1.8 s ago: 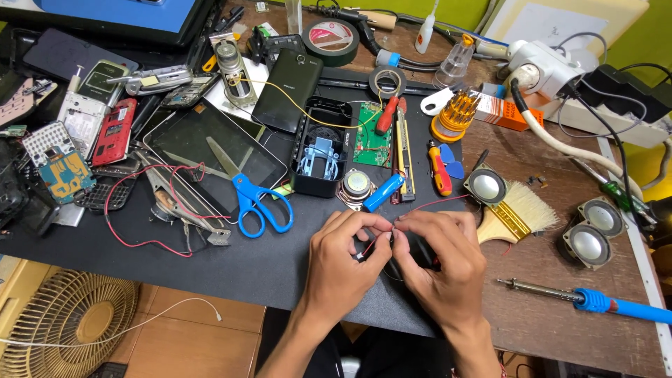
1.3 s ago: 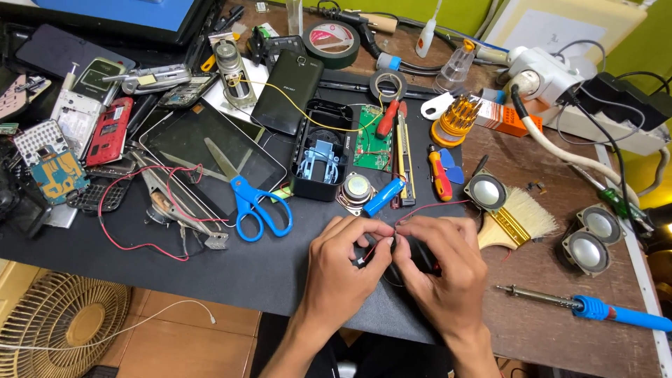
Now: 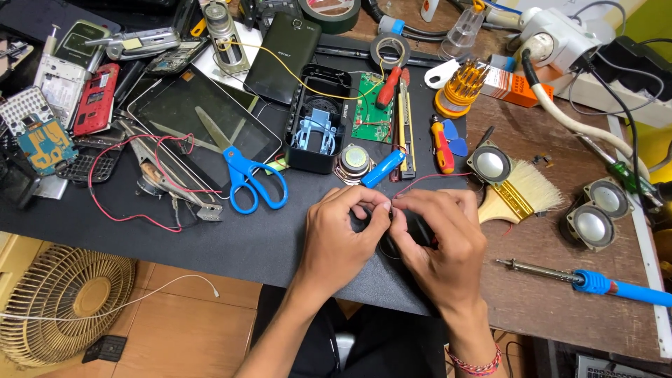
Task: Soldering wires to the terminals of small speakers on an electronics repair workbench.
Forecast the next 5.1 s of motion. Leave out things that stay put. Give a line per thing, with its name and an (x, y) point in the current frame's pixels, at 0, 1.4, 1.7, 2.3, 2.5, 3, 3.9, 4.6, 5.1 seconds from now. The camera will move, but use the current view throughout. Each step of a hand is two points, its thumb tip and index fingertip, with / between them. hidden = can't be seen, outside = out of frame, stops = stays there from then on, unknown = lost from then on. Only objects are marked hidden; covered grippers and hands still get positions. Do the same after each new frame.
right hand: (395, 208)/(396, 205) (395, 210)/(396, 207) (395, 208)/(398, 204) (394, 208)/(397, 205) (394, 206)/(397, 205) (388, 209)/(391, 195) (396, 207)/(395, 200) (394, 203)/(394, 192) (392, 205)/(388, 188)

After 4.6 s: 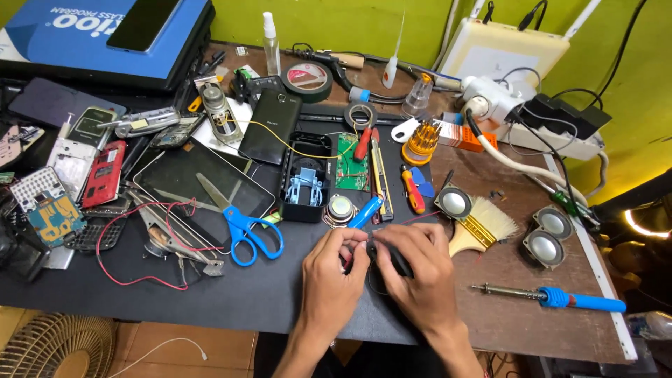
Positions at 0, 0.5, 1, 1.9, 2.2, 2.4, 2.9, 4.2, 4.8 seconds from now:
thin red and black wires with white connector: (370, 236) (370, 237) (369, 241) (377, 243) (381, 246) (383, 246) (380, 244) (377, 248) (377, 249)
left hand: (361, 246)/(366, 240) (362, 248)/(365, 243) (365, 248)/(367, 246) (370, 252)/(375, 248) (372, 255)/(380, 252) (377, 254)/(382, 252) (376, 249)/(377, 253) stops
right hand: (377, 243)/(376, 234) (376, 245)/(370, 231) (373, 246)/(374, 241) (379, 246)/(383, 246) stops

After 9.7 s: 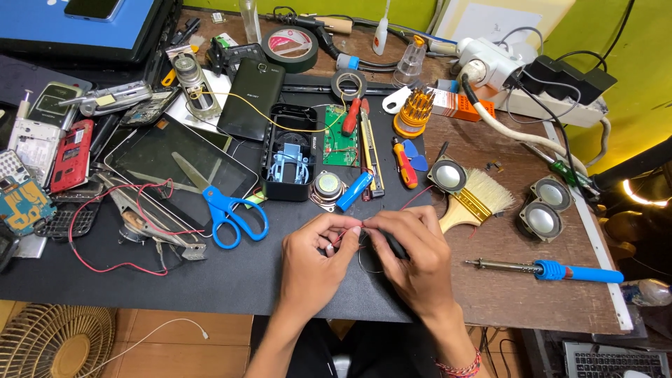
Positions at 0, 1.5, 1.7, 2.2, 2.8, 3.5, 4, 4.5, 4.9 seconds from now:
small roll of black electrical tape: (350, 85) (350, 85) (350, 85) (350, 85) (350, 85) (350, 85) (344, 76) (343, 52) (391, 171)
thin red and black wires with white connector: (362, 225) (361, 223) (361, 223) (363, 224) (364, 222) (375, 256) stops
left hand: (356, 230)/(361, 230) (356, 228)/(361, 230) (355, 229)/(361, 229) (357, 232)/(361, 232) (359, 229)/(360, 228) (325, 227)/(330, 224) (322, 240)/(327, 234) (321, 230)/(327, 224) (330, 223)/(334, 223)
right hand: (370, 230)/(367, 225) (369, 230)/(370, 223) (368, 231)/(370, 222) (370, 230)/(372, 226) (374, 227)/(371, 221) (362, 122)/(358, 117) (326, 90)/(345, 103) (336, 71)/(343, 71) (381, 166)/(383, 155)

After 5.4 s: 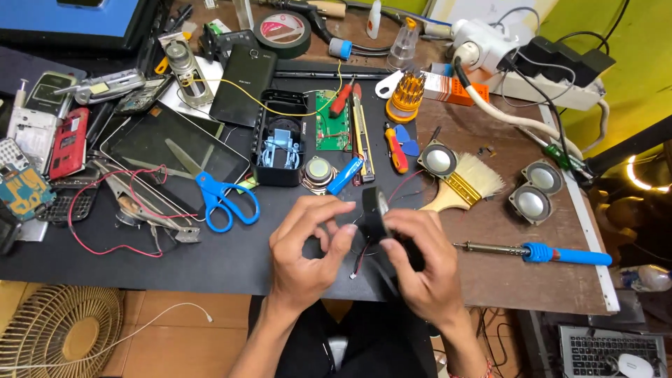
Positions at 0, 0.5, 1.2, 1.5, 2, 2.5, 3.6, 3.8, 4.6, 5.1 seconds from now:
small roll of black electrical tape: (375, 213) (372, 217) (382, 209) (395, 233) (405, 230) (413, 236) (396, 235) (383, 244) (328, 222) (328, 222)
short strip of black tape: hidden hidden (352, 207) (363, 221) (365, 222) (383, 228) (363, 225) (350, 221) (293, 204) (368, 221)
left hand: (348, 225)/(351, 209) (350, 214)/(355, 216) (332, 195)/(334, 205) (354, 215)/(347, 208) (352, 219)/(348, 209) (376, 228)/(381, 221) (366, 224)/(364, 220) (355, 217)/(357, 213) (294, 215)/(295, 191) (359, 228)/(374, 216)
right hand: (387, 241)/(384, 226) (376, 245)/(376, 229) (369, 216)/(386, 222) (366, 231)/(393, 244) (375, 223)/(381, 218) (381, 233)/(387, 233) (371, 228)/(370, 228) (361, 226)/(357, 230) (302, 233)/(302, 189) (376, 215)/(380, 213)

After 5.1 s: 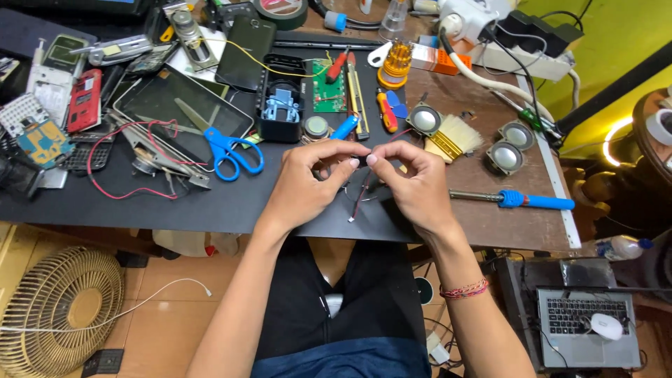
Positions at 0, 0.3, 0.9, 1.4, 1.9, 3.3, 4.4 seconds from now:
thin red and black wires with white connector: (363, 187) (363, 187) (363, 187) (367, 181) (368, 172) (365, 186) (366, 186)
short strip of black tape: (362, 161) (386, 161) (375, 168) (382, 172) (378, 168) (367, 179) (367, 180)
left hand: (355, 164)/(368, 152) (373, 166)/(376, 134) (363, 171)/(366, 140) (364, 194)/(359, 186) (361, 178)/(364, 176) (362, 183)/(363, 178) (367, 173)/(369, 169)
right hand: (369, 158)/(372, 157) (395, 160)/(396, 160) (381, 168)/(382, 167) (390, 174)/(391, 177) (385, 172)/(385, 173) (367, 184)/(370, 169) (376, 181)/(364, 186)

